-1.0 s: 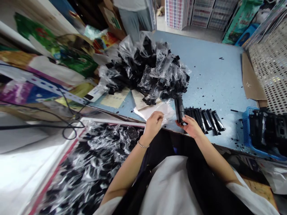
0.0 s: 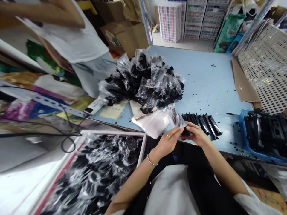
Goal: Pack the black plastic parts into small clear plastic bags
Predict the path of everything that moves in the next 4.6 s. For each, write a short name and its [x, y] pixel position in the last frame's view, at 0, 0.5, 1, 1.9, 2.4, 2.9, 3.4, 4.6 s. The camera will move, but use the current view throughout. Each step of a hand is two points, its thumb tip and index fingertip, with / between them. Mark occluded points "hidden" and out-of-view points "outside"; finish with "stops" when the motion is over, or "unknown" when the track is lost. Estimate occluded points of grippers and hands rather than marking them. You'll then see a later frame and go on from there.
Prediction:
black plastic parts bundle: [180, 123] [180, 119] [127, 106] [117, 110] stops
small clear plastic bag: [176, 118] [178, 115] [125, 103] [117, 108] stops
black plastic parts bundle: [187, 119] [187, 119] [187, 119] [177, 124] [163, 118] [168, 116] [168, 117] [173, 124]
small clear plastic bag: hidden hidden [153, 122] [155, 120] [153, 120] [156, 122] [156, 121] [172, 122]
left hand: [176, 137]/[183, 128] [183, 130]/[185, 123] [130, 118]/[133, 113] [159, 126]/[159, 127] [159, 123]/[157, 123] [159, 120]/[157, 123] [158, 124]/[160, 123] [172, 143]/[178, 135]
right hand: [185, 127]/[183, 122] [183, 129]/[183, 124] [186, 133]/[183, 131] [182, 134]/[183, 124] [168, 127]/[167, 124] [171, 126]/[170, 124] [173, 125]/[173, 123] [180, 131]/[181, 126]

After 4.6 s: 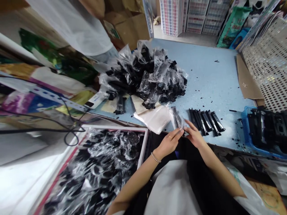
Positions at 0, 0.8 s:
black plastic parts bundle: [177, 120] [127, 105]
small clear plastic bag: [176, 118] [126, 104]
left hand: [175, 139]/[182, 131] [128, 115]/[130, 111]
right hand: [184, 128]/[184, 123] [178, 135]/[175, 134]

